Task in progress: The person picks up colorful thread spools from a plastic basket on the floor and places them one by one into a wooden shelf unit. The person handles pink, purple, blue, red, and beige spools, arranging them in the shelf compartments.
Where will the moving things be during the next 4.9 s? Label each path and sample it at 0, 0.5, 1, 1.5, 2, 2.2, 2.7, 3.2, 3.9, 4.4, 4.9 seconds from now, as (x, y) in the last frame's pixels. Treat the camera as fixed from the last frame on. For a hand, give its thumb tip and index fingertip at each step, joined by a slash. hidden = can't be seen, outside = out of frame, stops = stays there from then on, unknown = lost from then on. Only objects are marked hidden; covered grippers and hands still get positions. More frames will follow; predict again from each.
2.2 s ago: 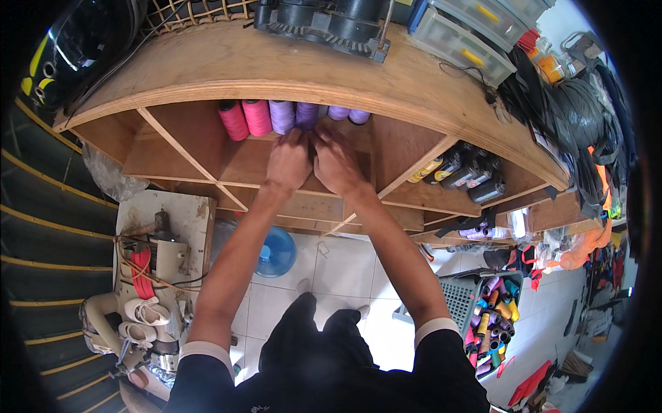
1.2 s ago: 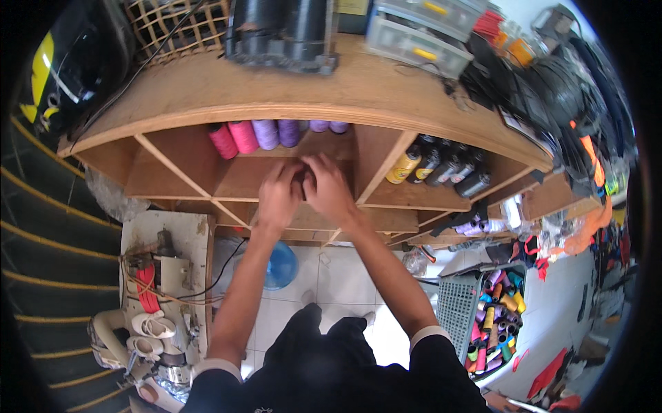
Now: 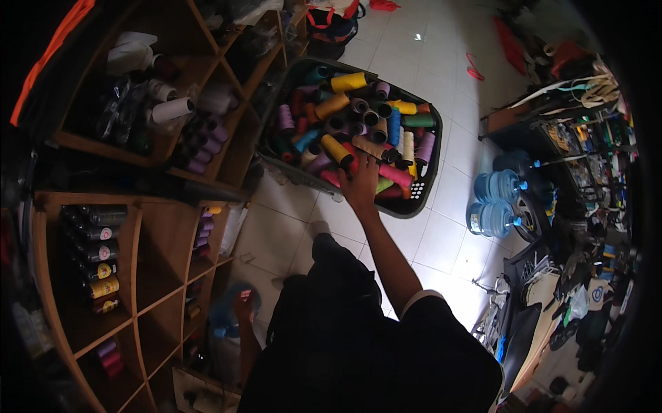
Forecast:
large lilac thread spool: (425, 147) (425, 147) (425, 147) (425, 147) (425, 147) (425, 147) (425, 147) (424, 148) (436, 161) (384, 134) (322, 131)
mauve thread spool: (319, 162) (319, 162) (319, 162) (319, 162) (338, 150) (333, 139) (324, 134) stops
red thread spool: (352, 164) (352, 164) (352, 164) (347, 150) (367, 162) (354, 160) (345, 153) (350, 154) stops
slim yellow thread spool: (336, 150) (315, 133) (303, 125) stops
left hand: (254, 292)/(250, 293) (275, 315)/(277, 316) (271, 313)/(272, 315) (263, 279)/(265, 280) (275, 228)/(274, 228) (285, 218)/(285, 217) (286, 225)/(285, 224) (280, 225)/(280, 224) (313, 194)/(314, 192) (369, 144)/(371, 128) (316, 144)/(299, 119)
right hand: (343, 172)/(356, 157) (316, 149)/(328, 136) (310, 157)/(317, 139) (329, 171)/(330, 162) (358, 155)/(354, 156) (353, 151)/(347, 151) (336, 162)/(343, 160) (413, 164)/(427, 158) (438, 176)/(440, 172) (409, 168)/(399, 149) (346, 175)/(350, 148)

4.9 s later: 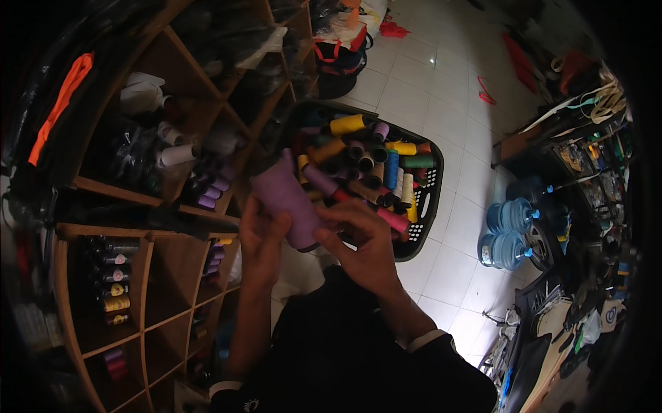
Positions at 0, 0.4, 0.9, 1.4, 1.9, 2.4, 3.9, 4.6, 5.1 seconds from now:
large lilac thread spool: (287, 202) (264, 213) (255, 221) (245, 228) (231, 236) (226, 235) (223, 239) (219, 240) (226, 242)
left hand: (284, 213)/(276, 183) (258, 213)/(256, 196) (237, 216)/(265, 201) (231, 223)/(258, 205) (205, 236)/(241, 194) (200, 236)/(231, 194) (208, 240)/(218, 211) (217, 235)/(214, 207) (201, 232)/(230, 214)
right hand: (317, 237)/(321, 211) (306, 237)/(310, 235) (299, 249)/(298, 239) (291, 249)/(285, 239) (288, 261)/(272, 245) (276, 261)/(269, 242) (269, 261)/(268, 252) (278, 263)/(275, 254) (268, 267)/(265, 258)

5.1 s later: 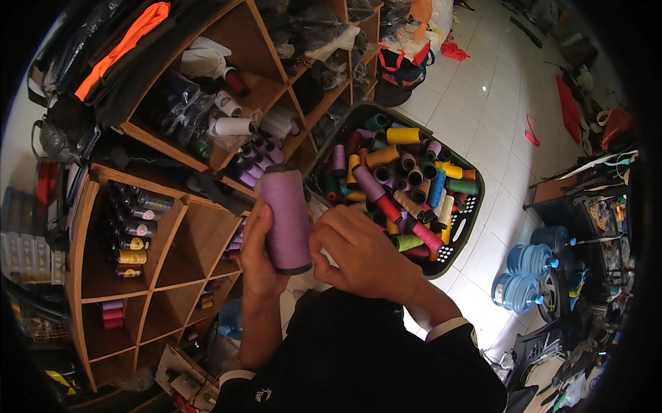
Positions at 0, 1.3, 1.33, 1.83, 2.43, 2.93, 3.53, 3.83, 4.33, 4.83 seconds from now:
large lilac thread spool: (287, 220) (270, 228) (270, 227) (274, 216) (287, 223) (282, 230) (282, 226) (279, 229) (266, 221) (262, 223)
left hand: (259, 205)/(290, 195) (236, 225)/(278, 188) (236, 224)/(277, 188) (275, 214)/(257, 188) (274, 219)/(269, 190) (269, 218)/(272, 192) (255, 216)/(288, 200) (244, 218)/(288, 205) (250, 226)/(238, 195) (253, 223)/(239, 196)
right hand: (318, 254)/(319, 245) (306, 272)/(296, 243) (307, 272)/(297, 243) (310, 249)/(312, 233) (322, 248)/(324, 243) (318, 256)/(320, 246) (320, 261)/(315, 253) (324, 259)/(313, 250) (303, 267)/(301, 227) (292, 274)/(286, 228)

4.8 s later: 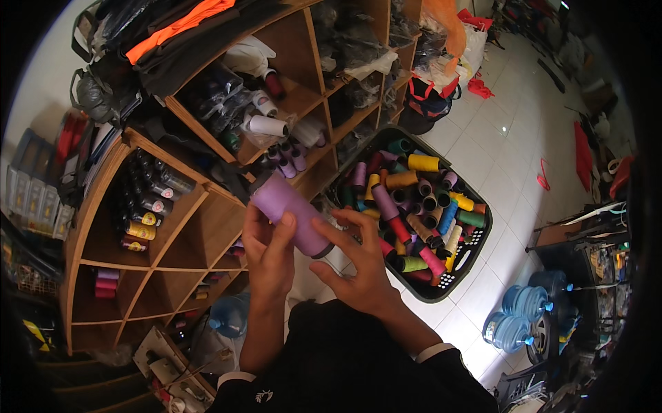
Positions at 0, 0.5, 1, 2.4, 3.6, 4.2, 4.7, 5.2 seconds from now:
left hand: (286, 214)/(274, 188) (260, 234)/(271, 192) (276, 232)/(275, 196) (282, 218)/(285, 198) (282, 216)/(284, 199) (266, 212)/(290, 197) (273, 217)/(294, 197) (287, 227)/(291, 201)
right hand: (312, 268)/(316, 223) (303, 274)/(318, 226) (316, 265)/(330, 217) (323, 248)/(327, 242) (322, 253)/(326, 245) (317, 245)/(329, 214) (306, 257)/(316, 220) (310, 250)/(317, 214)

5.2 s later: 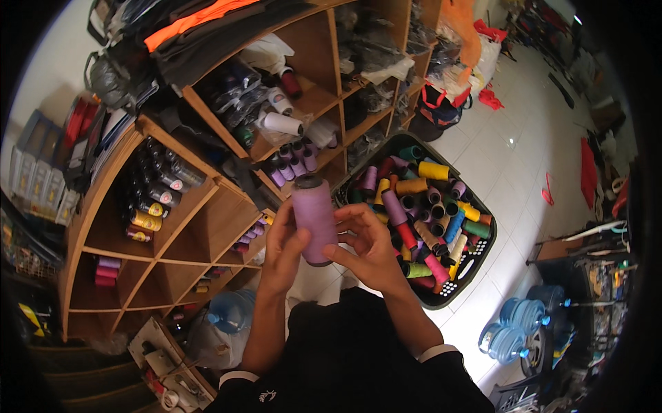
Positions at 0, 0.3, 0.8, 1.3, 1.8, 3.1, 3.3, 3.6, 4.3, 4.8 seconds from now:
large lilac thread spool: (314, 220) (268, 233) (173, 280) (138, 304) (125, 269) (119, 241) stops
left hand: (303, 227)/(307, 202) (287, 254)/(263, 228) (206, 289)/(182, 278) (160, 306)/(151, 306) (132, 273)/(128, 270) (133, 255)/(127, 247) (135, 257)/(129, 247) (134, 257)/(129, 248) (125, 262)/(114, 281) (126, 262)/(115, 281)
right hand: (324, 252)/(333, 216) (294, 257)/(294, 225) (212, 291)/(202, 265) (167, 306)/(160, 294) (143, 270)/(134, 254) (138, 250)/(131, 237) (142, 252)/(133, 241) stops

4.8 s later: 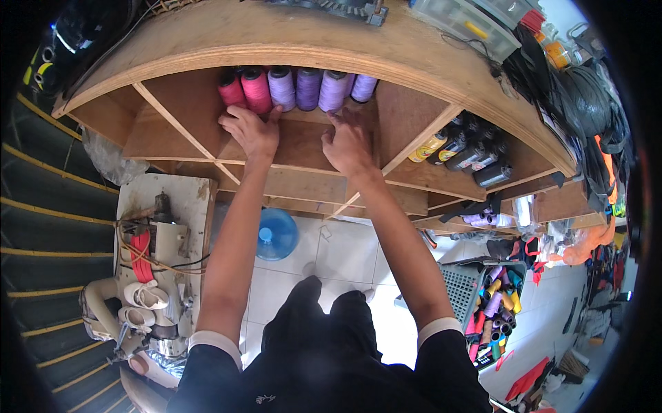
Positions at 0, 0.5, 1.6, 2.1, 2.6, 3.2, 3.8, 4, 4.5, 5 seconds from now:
large lilac thread spool: (333, 91) (327, 109) (327, 109) (327, 109) (327, 109) (327, 109) (327, 109) (327, 109) hidden hidden
crimson pink thread spool: (471, 323) (471, 323) (471, 323) (471, 323) (470, 322) (507, 279) (505, 284) stops
lime green thread spool: (470, 348) (470, 348) (470, 348) (470, 345) (468, 347) (525, 285) (512, 282) stops
blue thread spool: (494, 339) (494, 339) (494, 339) (494, 339) (494, 339) (494, 339) (494, 339) (494, 339) (489, 338) (506, 350)
left hand: (281, 109)/(233, 109) (281, 140)/(265, 141) (320, 286)/(316, 275) (318, 286)/(311, 284) (362, 289)/(354, 287) (333, 293)/(327, 293) (330, 301)/(324, 298) (341, 287)/(332, 285) (360, 283)/(351, 279) (438, 293)/(437, 280)
right hand: (328, 131)/(332, 110) (314, 158)/(315, 135) (451, 288)/(448, 283) (460, 333)/(469, 336) (460, 326)/(467, 328) (506, 286)/(516, 278) (499, 292)/(511, 291) (486, 331)/(491, 336) (483, 342)/(481, 345) (509, 350)/(508, 349)

